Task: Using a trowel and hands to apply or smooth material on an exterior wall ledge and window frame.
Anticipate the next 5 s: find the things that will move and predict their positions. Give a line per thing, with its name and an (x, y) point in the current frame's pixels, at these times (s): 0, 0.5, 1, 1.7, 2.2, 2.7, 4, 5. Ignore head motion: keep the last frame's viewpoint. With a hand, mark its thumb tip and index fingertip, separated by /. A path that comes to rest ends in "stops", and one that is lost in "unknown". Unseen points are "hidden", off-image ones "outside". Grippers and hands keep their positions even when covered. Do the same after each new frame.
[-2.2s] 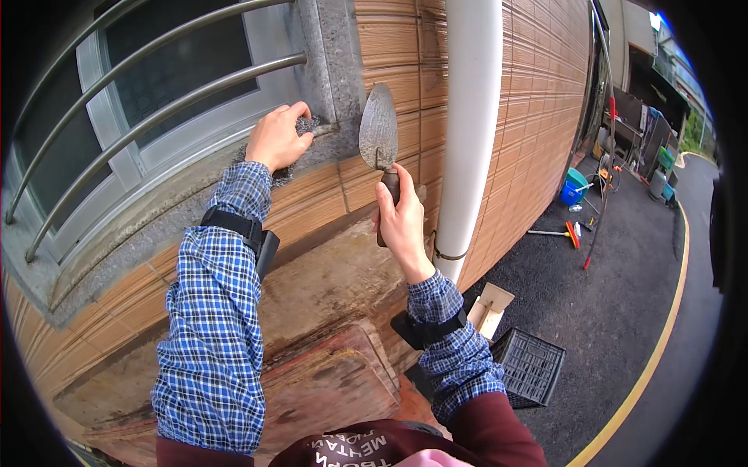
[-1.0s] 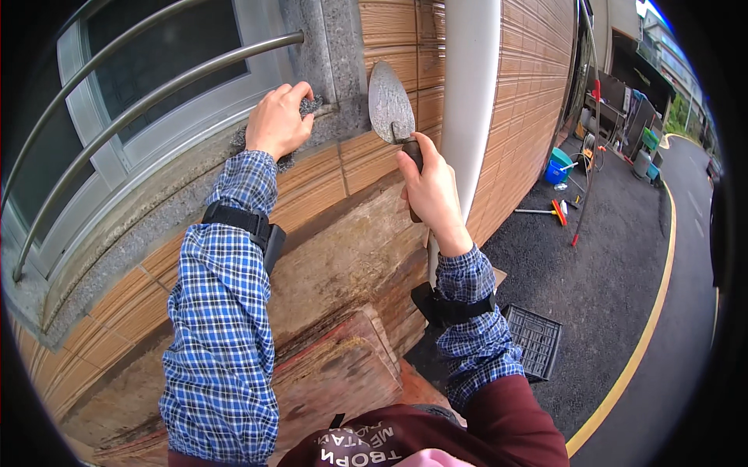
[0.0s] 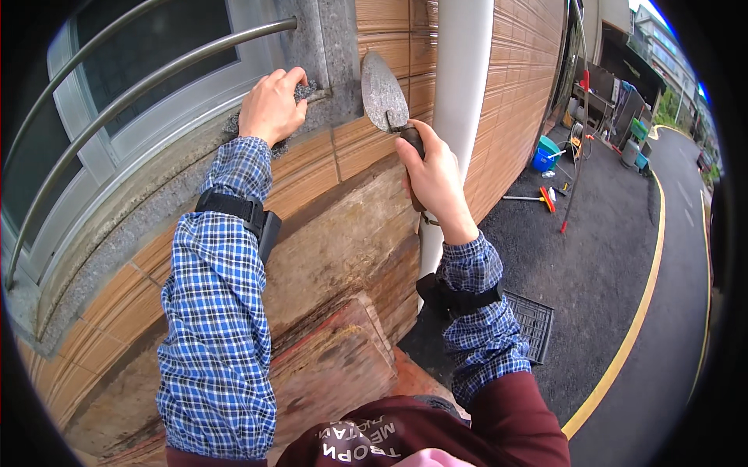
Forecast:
metal trowel with dark wooden handle: (392, 120) (396, 123) (391, 122) (405, 69) (273, 62) (287, 65) (293, 65) (295, 63)
left hand: (302, 100)/(300, 85) (304, 102)/(301, 87) (304, 102)/(302, 86) (313, 104)/(307, 89) (322, 86)/(305, 98) (310, 87)/(301, 101) stops
right hand: (399, 145)/(411, 129) (397, 149)/(412, 127) (390, 150)/(405, 129) (388, 121)/(412, 103) (301, 124)/(309, 71) outside outside (424, 15)/(430, 11)

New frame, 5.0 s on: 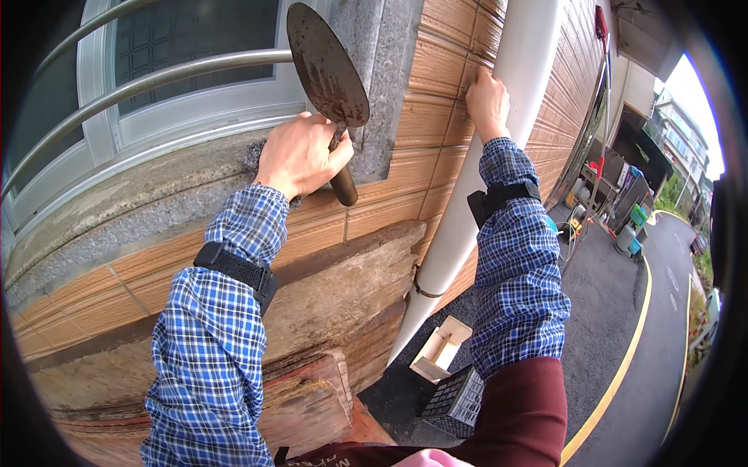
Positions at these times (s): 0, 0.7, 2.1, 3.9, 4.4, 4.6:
metal trowel with dark wooden handle: (334, 100) (346, 102) (348, 98) (352, 99) (340, 105) (343, 104)
right hand: (473, 81)/(480, 77) (482, 83)/(489, 81) (493, 52)/(504, 52) (483, 33)/(491, 34) (481, 100)/(479, 94) (463, 137)/(468, 136)

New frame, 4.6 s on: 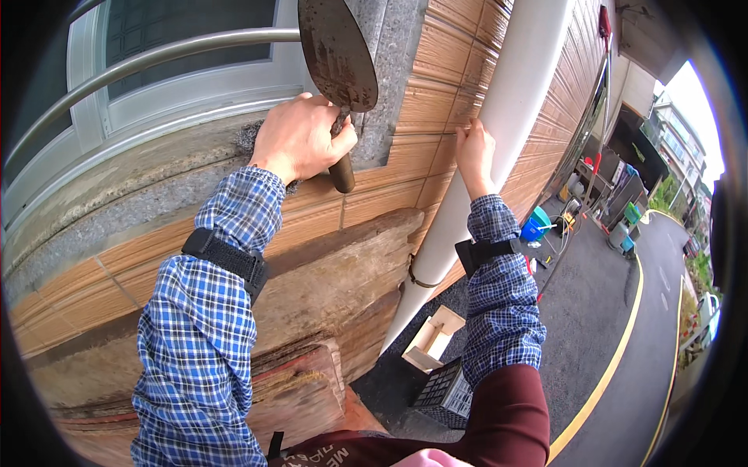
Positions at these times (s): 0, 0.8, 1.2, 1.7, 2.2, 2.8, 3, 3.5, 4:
right hand: (463, 125)/(468, 124) (461, 115)/(465, 117) (461, 109)/(458, 111) (468, 113)/(462, 114) (463, 112)/(462, 112) (462, 113)/(472, 103) (461, 114)/(470, 103) (456, 113)/(464, 104) (462, 99)/(468, 99)

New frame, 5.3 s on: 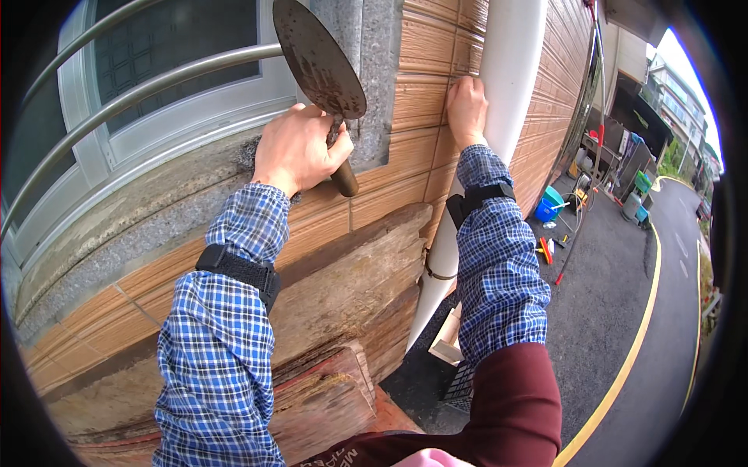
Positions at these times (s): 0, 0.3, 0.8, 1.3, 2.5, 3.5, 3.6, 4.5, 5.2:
right hand: (457, 83)/(461, 84) (456, 77)/(461, 78) (466, 72)/(471, 73) (466, 63)/(474, 66) (471, 91)/(469, 87) (468, 77)/(471, 72) (467, 67)/(472, 59) (461, 127)/(458, 120) (460, 87)/(462, 88)

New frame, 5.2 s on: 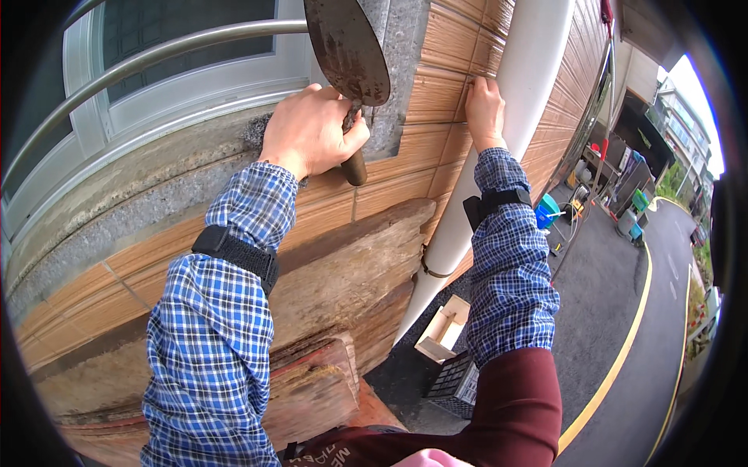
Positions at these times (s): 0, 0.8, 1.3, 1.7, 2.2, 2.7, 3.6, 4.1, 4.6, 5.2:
metal trowel with dark wooden handle: (352, 79) (357, 81) (359, 82) (360, 82) (360, 83) (365, 82) (370, 82) (371, 82) (361, 83) (339, 81)
right hand: (474, 85)/(476, 86) (480, 85)/(486, 82) (480, 86)/(481, 85) (479, 82)/(482, 80) (472, 81)/(476, 81) (486, 87)/(488, 85) (483, 84)/(483, 83) (486, 90)/(486, 87) (459, 157)/(458, 157) (403, 351)/(408, 344)

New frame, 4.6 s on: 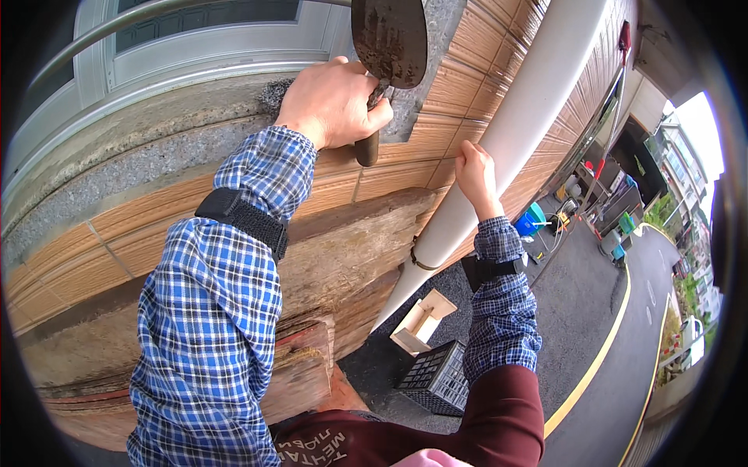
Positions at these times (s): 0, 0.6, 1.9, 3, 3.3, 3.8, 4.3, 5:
metal trowel with dark wooden handle: (386, 65) (365, 60) (362, 61) (442, 160) (440, 162) (441, 160) (450, 150) (443, 162)
left hand: (380, 97)/(364, 97) (374, 95)/(357, 96) (377, 104)/(368, 100) (368, 103)/(363, 94) (353, 98)/(345, 91) (345, 93)/(337, 84) (346, 89)/(338, 81) (348, 96)/(339, 86)
right hand: (463, 154)/(462, 153) (383, 339)/(387, 333) (348, 161)/(383, 121) (456, 201)/(445, 179) (455, 201)/(440, 178) (450, 195)/(437, 172) (460, 175)/(439, 160) (453, 191)/(437, 173)

